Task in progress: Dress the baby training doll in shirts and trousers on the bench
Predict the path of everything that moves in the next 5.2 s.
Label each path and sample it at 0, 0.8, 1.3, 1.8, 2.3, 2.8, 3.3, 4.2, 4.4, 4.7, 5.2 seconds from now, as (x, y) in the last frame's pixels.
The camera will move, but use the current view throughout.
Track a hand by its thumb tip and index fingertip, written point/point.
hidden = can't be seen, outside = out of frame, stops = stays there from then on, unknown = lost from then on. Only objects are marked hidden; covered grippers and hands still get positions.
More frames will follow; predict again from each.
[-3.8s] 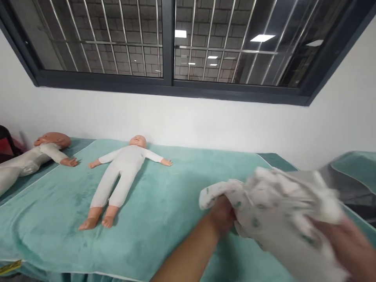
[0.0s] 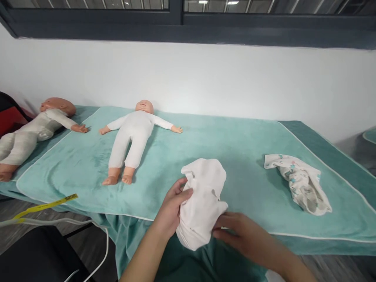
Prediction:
white printed baby shirt: (201, 201) (184, 190) (189, 179) (191, 177) (202, 172) (209, 165) (202, 164) (199, 156) stops
left hand: (194, 189)/(194, 180) (172, 179)/(176, 176) (198, 167)/(202, 154) (178, 159)/(177, 162) (183, 172)/(172, 171) (155, 149)/(156, 145) (174, 141)/(167, 142) (187, 143)/(187, 134) (187, 144)/(186, 137) stops
right hand: (216, 229)/(213, 233) (231, 179)/(229, 174) (210, 159)/(207, 153) (216, 167)/(217, 165) (264, 160)/(247, 152) (273, 160)/(260, 150) (238, 143)/(235, 140) (209, 147)/(213, 135) (209, 146)/(211, 139) (208, 143)/(210, 135) (204, 142)/(209, 136)

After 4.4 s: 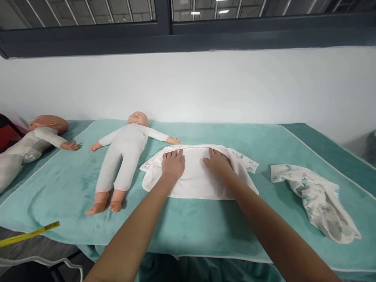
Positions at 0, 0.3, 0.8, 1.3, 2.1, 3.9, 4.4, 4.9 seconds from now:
baby training doll: (128, 145) (128, 145) (128, 145) (128, 145) (128, 145) (127, 147) (142, 148) (206, 169)
white printed baby shirt: (197, 172) (196, 171) (196, 172) (195, 172) (197, 174) (165, 172) stops
left hand: (183, 158)/(182, 150) (181, 157)/(179, 149) (181, 158)/(179, 150) (180, 159)/(179, 152) (179, 160)/(179, 153) (120, 142)/(125, 146) (126, 142)/(133, 140) (196, 170)/(192, 159)
right hand: (207, 159)/(209, 150) (206, 156)/(208, 147) (202, 154)/(207, 147) (203, 156)/(207, 148) (187, 158)/(189, 151) unknown

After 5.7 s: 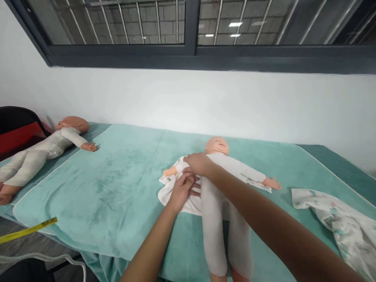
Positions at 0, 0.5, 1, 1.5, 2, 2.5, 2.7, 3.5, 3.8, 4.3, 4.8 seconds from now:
baby training doll: (223, 194) (223, 191) (223, 195) (225, 192) (225, 190) (218, 190) (215, 190) (218, 191) (217, 193) (223, 196) (203, 194)
white printed baby shirt: (191, 196) (188, 190) (193, 191) (198, 192) (195, 186) (195, 182) (197, 180) (205, 175) (205, 184) (208, 176) (235, 202)
left hand: (193, 178)/(196, 177) (170, 167)/(171, 166) (184, 170)/(188, 169) (198, 168)/(199, 165) (194, 163)/(194, 167) (207, 158)/(204, 156) (212, 157)/(211, 157) (220, 210)/(216, 186) (206, 220)/(206, 211) (233, 198)/(239, 191) (229, 166)/(234, 163)
right hand: (183, 171)/(187, 166) (186, 162)/(188, 159) (189, 164)/(192, 163) (196, 164)/(192, 164) (251, 177)/(248, 192) unknown

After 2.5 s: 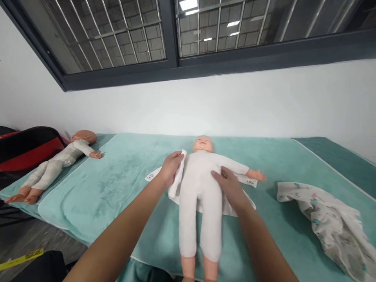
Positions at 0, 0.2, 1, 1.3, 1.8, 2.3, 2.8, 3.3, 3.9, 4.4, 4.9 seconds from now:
baby training doll: (199, 185) (196, 185) (198, 186) (197, 188) (196, 189) (183, 188) (176, 185) (181, 181) (195, 183) (193, 183) (189, 186)
white printed baby shirt: (177, 179) (179, 177) (185, 172) (185, 180) (183, 172) (211, 194) (211, 191) (225, 186) (222, 180) (196, 175) (189, 177)
left hand: (187, 156)/(187, 155) (191, 156)/(193, 155) (198, 202)/(195, 181) (183, 211)/(185, 203) (204, 190)/(210, 184) (211, 163)/(217, 160) (198, 154)/(205, 153) (205, 161)/(208, 158) (221, 163)/(225, 162) (182, 155)/(186, 155) (171, 181)/(173, 189)

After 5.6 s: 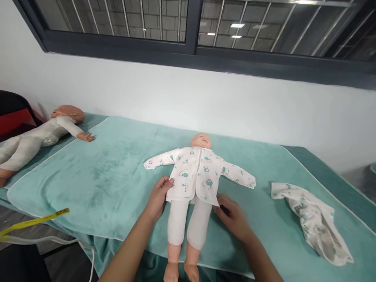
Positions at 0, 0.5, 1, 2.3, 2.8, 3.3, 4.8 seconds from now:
baby training doll: (194, 182) (193, 183) (201, 164) (197, 165) stops
white printed baby shirt: (196, 174) (194, 174) (201, 156) stops
white printed baby trousers: (313, 215) (313, 215) (313, 215) (281, 200) (209, 169) (201, 175) (221, 196)
left hand: (175, 180)/(173, 186) (171, 177)/(173, 175) (189, 164)/(186, 156) (162, 171)/(164, 168) (179, 176)/(181, 171) (190, 183)/(186, 167) (215, 188)/(228, 179)
right hand: (213, 205)/(213, 210) (222, 182)/(219, 181) (217, 160)/(215, 154) (280, 207)/(289, 203) (204, 170)/(205, 162) (200, 190)/(203, 171) (225, 185)/(220, 179)

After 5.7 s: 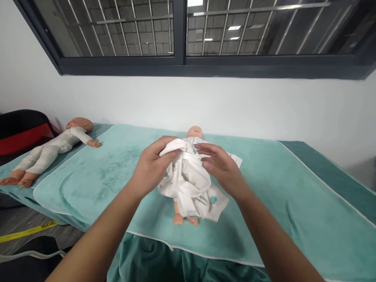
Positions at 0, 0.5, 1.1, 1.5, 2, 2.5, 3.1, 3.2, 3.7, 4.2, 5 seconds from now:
white printed baby trousers: (191, 179) (181, 175) (175, 181) (182, 185) (175, 178) (166, 192) (181, 187) (180, 188) (174, 191) (173, 233) (188, 230)
left hand: (179, 150)/(182, 149) (161, 124)/(172, 134) (171, 141)/(168, 146) (188, 163)/(186, 159) (170, 136)/(172, 146) (182, 153)/(181, 154) (176, 159)/(169, 164) (181, 168)/(176, 174) (176, 165)/(177, 164) (177, 229)/(186, 209) (181, 218)/(194, 203)
right hand: (204, 162)/(199, 147) (181, 154)/(193, 155) (184, 177)/(185, 171) (193, 145)/(189, 152) (187, 159)/(203, 157) (174, 187)/(176, 186) (183, 161)/(181, 169) (188, 150)/(183, 160) (184, 180)/(182, 178) (186, 250)/(182, 240) (200, 219)/(195, 210)

